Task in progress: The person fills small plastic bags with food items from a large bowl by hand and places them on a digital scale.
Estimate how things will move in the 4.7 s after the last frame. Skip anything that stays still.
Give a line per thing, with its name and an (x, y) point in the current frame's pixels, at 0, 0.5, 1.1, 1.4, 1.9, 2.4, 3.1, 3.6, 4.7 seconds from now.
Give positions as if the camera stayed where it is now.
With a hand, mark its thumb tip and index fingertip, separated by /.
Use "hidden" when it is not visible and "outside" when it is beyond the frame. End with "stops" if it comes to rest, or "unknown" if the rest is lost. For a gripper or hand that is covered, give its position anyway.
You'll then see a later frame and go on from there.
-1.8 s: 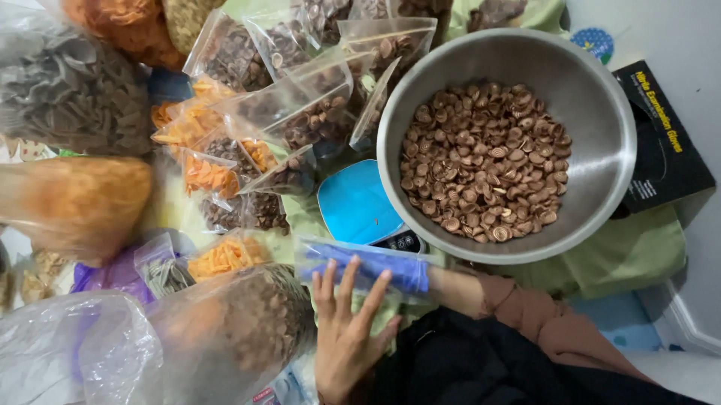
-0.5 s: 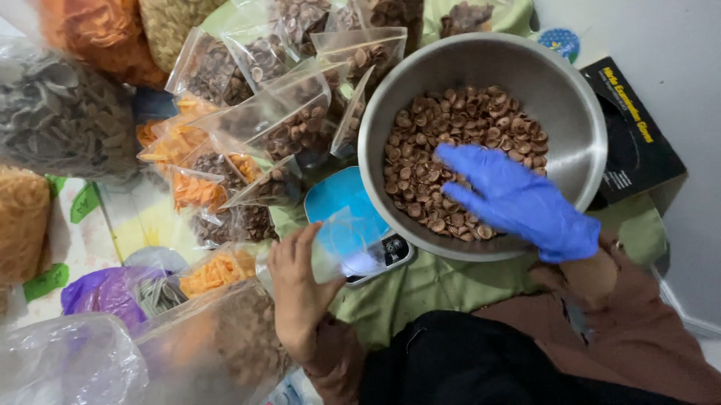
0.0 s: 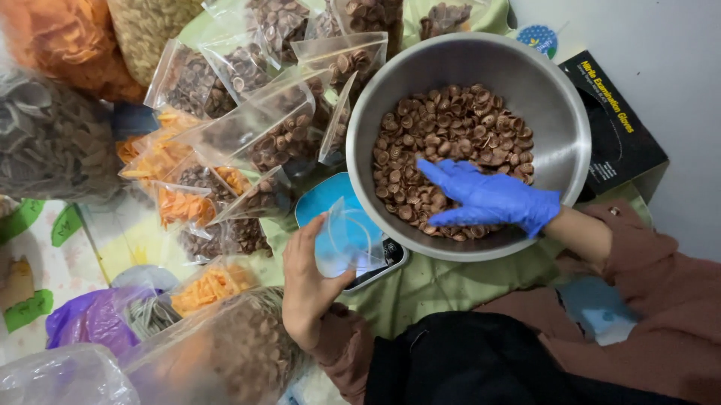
small clear zip bag: (341, 241) (359, 231) (361, 228) (363, 225) (367, 222) stops
left hand: (353, 267)/(324, 213) (369, 255)/(341, 207) (375, 247)/(340, 202) (377, 246)/(341, 198) stops
right hand: (420, 223)/(415, 157) (441, 227)/(383, 175) (445, 202)/(395, 183) (444, 185)/(394, 183) (450, 188)/(397, 181) (450, 195)/(400, 179) (448, 195)/(398, 179) (447, 196)/(400, 180) (417, 179)/(402, 177)

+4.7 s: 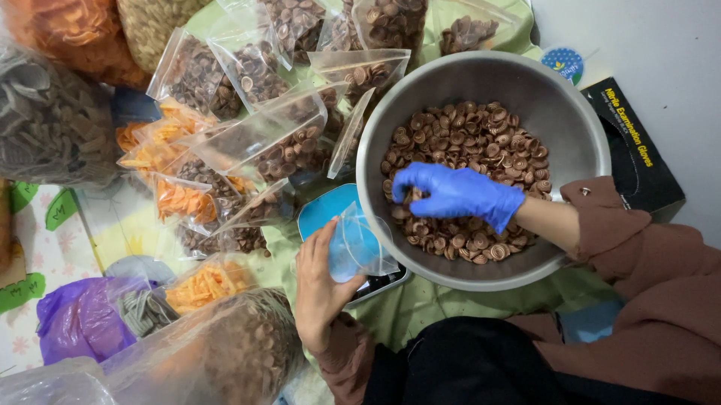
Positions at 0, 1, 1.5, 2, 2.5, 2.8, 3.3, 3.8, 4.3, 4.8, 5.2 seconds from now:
small clear zip bag: (359, 244) (372, 212) (371, 208) (372, 206) (374, 206) (376, 211) (380, 214) (365, 206) (355, 207) stops
handful of brown spiral snacks: (412, 195) (418, 166) (415, 174) (412, 177) (423, 175) (424, 186) (418, 193) (377, 197) hidden hidden hidden
left hand: (364, 269)/(336, 221) (377, 247)/(345, 192) (377, 241)/(345, 187) (380, 241)/(345, 187) (381, 241)/(347, 187) (385, 245)/(353, 190) (387, 249)/(357, 191) (379, 237)/(334, 185) (363, 234)/(322, 187) stops
right hand: (413, 207)/(398, 203) (431, 145)/(422, 150) (428, 145)/(425, 149) (439, 144)/(421, 171) (443, 129)/(425, 160) (440, 148)/(416, 173) (431, 159)/(410, 156) (407, 144)/(384, 134) (423, 174)/(430, 106) (409, 196)/(401, 147) (418, 186)/(402, 162)

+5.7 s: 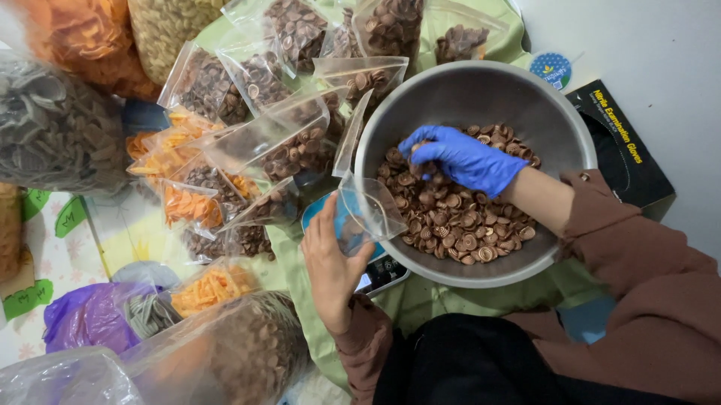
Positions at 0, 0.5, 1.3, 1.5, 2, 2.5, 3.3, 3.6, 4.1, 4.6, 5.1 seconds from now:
small clear zip bag: (365, 215) (374, 219) (379, 217) (379, 216) (381, 217) (382, 215) (383, 219) (384, 220) (386, 217) (312, 233) (313, 231)
handful of brown spiral snacks: (421, 158) (440, 154) (440, 186) (441, 185) (430, 195) (428, 198) (421, 211) (410, 218) (406, 215) hidden hidden
left hand: (370, 243)/(334, 195) (381, 249)/(349, 196) (388, 248)/(359, 195) (390, 247)/(362, 195) (388, 247)/(362, 194) (391, 246)/(362, 194) (392, 248)/(364, 197) (392, 248)/(366, 197) (397, 248)/(366, 195) (366, 232)/(279, 197) (360, 261)/(279, 196)
right hand: (412, 158)/(405, 147) (452, 146)/(443, 126) (443, 142)/(420, 155) (442, 140)/(418, 153) (432, 162)/(406, 148) (427, 170)/(412, 137) (445, 170)/(405, 139) (431, 147)/(399, 110) (488, 150)/(438, 120) (475, 154)/(423, 126) (462, 154)/(412, 137)

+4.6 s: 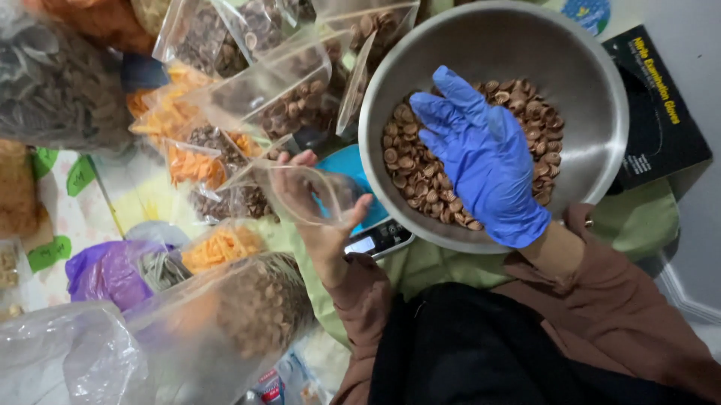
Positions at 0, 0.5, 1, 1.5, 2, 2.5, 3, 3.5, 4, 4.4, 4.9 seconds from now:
left hand: (372, 195)/(280, 156) (366, 225)/(280, 155) (362, 230)/(257, 170) (362, 231)/(258, 171) (364, 231)/(264, 170) (366, 229)/(265, 168) (365, 228)/(265, 167) (369, 221)/(267, 165) stops
right hand: (497, 107)/(439, 75) (482, 107)/(426, 89) (477, 111)/(426, 94) (477, 112)/(425, 99) (479, 112)/(425, 103) (477, 113)/(427, 105) (477, 115)/(426, 106) (475, 115)/(426, 108) stops

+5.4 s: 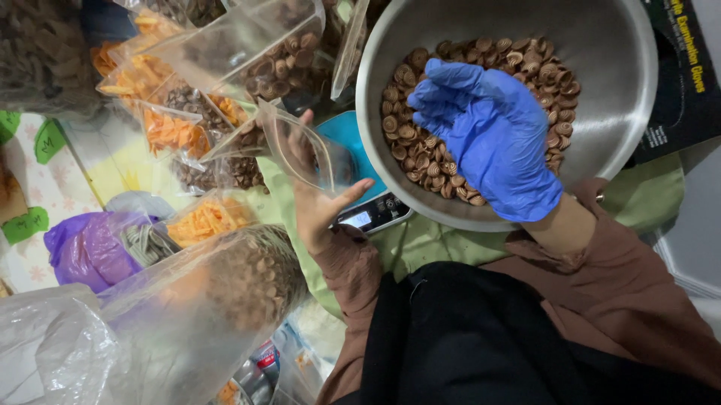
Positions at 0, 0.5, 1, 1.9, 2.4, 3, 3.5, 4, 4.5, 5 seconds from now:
small clear zip bag: (310, 153) (320, 147) (347, 146) (355, 150) (358, 147) (357, 149) (358, 150) (356, 149) (358, 152) (356, 142)
handful of brown spiral snacks: hidden hidden hidden hidden hidden hidden hidden hidden (419, 114) (450, 84)
left hand: (370, 180)/(278, 117) (360, 171)/(283, 110) (382, 182)/(319, 108) (370, 192)/(326, 106) (370, 192)/(328, 106) (372, 193)/(329, 109) (372, 192)/(330, 109) (372, 192)/(328, 109) (372, 192)/(329, 111) (372, 171)/(321, 106)
right hand: (485, 76)/(430, 71) (427, 156)/(408, 56) (410, 173)/(387, 87) (405, 163)/(392, 111) (395, 158)/(388, 107) (398, 154)/(388, 108) (406, 157)/(396, 120) (412, 160)/(399, 123) (415, 132)/(401, 108) (433, 55)/(424, 48)

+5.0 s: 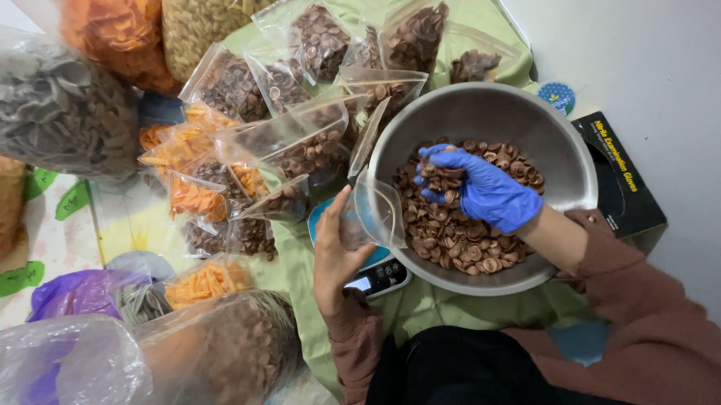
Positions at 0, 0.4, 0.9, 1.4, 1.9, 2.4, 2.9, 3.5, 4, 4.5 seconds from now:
small clear zip bag: (370, 215) (346, 225) (359, 228) (386, 228) (397, 225) (396, 222) (393, 225) (390, 231) (394, 227) (400, 224)
handful of brown spiral snacks: (442, 178) (456, 194) (461, 197) (468, 189) (468, 194) (458, 202) (447, 209) (442, 217) (434, 216) (427, 218)
left hand: (380, 240)/(346, 186) (394, 256)/(323, 186) (402, 255)/(326, 186) (396, 243)/(380, 202) (403, 241)/(388, 194) (402, 240)/(389, 194) (405, 246)/(392, 193) (433, 258)/(404, 184) (438, 251)/(402, 181) (422, 251)/(403, 179)
right hand: (429, 158)/(422, 153) (478, 162)/(445, 158) (496, 164)/(452, 157) (497, 163)/(460, 150) (505, 166)/(468, 158) (481, 168)/(453, 168) (466, 161)/(436, 157) (449, 172)/(421, 159) (464, 189)/(430, 167) (477, 187)/(426, 165)

